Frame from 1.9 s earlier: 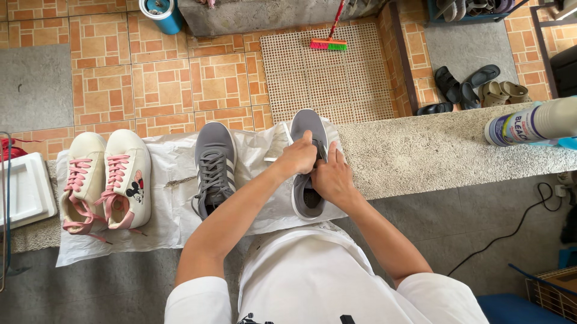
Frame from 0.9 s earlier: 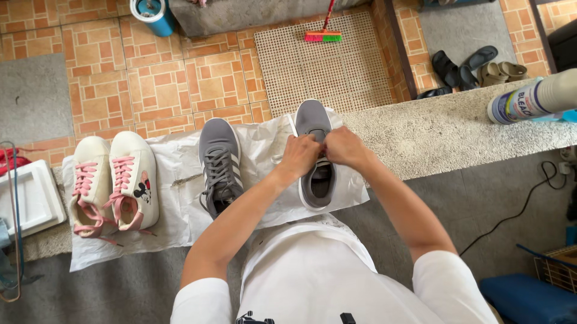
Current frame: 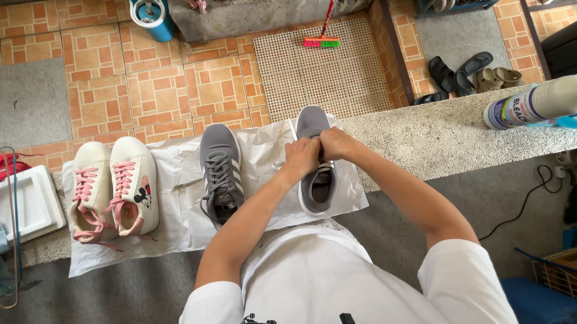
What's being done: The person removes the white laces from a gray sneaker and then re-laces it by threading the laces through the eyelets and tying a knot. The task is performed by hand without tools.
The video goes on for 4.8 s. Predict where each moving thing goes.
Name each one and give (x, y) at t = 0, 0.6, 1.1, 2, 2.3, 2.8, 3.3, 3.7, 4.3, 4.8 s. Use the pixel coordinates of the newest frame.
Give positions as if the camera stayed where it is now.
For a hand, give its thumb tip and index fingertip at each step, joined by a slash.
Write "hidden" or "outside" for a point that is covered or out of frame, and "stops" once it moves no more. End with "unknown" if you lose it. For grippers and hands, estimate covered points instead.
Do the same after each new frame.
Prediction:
white shoelace: (324, 163) (323, 164) (319, 168) (321, 170) (320, 170) (307, 159) (323, 166) (317, 164) (317, 164) (308, 164)
left hand: (315, 156)/(314, 150) (320, 158)/(318, 158) (311, 161)/(314, 159) (314, 163)/(318, 163) (313, 169)/(317, 160) (326, 157)/(327, 151) (322, 163)/(321, 157) (334, 203)/(330, 193) (321, 173)/(326, 172) (306, 166)/(310, 167)
right hand: (327, 158)/(328, 151) (326, 161)/(328, 154) (321, 164)/(317, 156) (321, 163)/(320, 153) (321, 166)/(320, 155) (337, 156)/(326, 153) (335, 154)/(324, 150) (331, 160)/(323, 152) (337, 181)/(335, 169) (330, 186)/(326, 174)

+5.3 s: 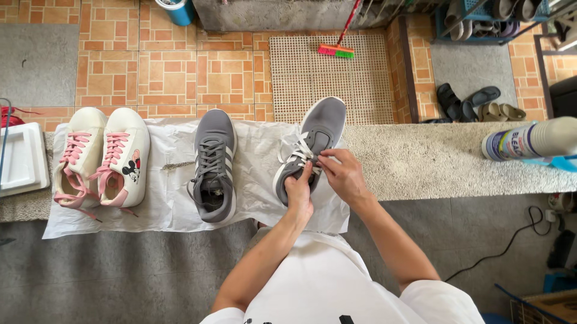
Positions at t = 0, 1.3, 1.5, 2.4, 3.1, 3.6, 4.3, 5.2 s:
gray sneaker with white laces: (310, 150) (307, 149) (303, 147) (290, 146) (297, 153) (299, 155) stops
left hand: (309, 163)/(309, 160) (301, 151)/(304, 152) (303, 148)/(304, 148) (294, 160)/(292, 153) (286, 161)/(293, 155) (290, 162)/(299, 157) (310, 193)/(305, 181) (299, 161)/(298, 162)
right hand: (323, 164)/(320, 157) (319, 158)/(315, 154) (314, 155)/(312, 150) (431, 134)/(431, 133) (304, 154)/(302, 144) (317, 149)/(318, 147) (308, 158)/(307, 152) (313, 157)/(309, 151)

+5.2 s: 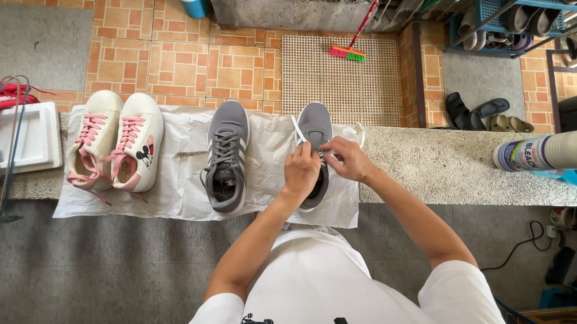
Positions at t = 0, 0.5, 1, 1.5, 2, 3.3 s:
left hand: (312, 158)/(311, 159) (311, 161)/(312, 157) (304, 151)/(312, 144) (307, 144)/(303, 143) (305, 145)/(304, 143) (299, 138)/(299, 133)

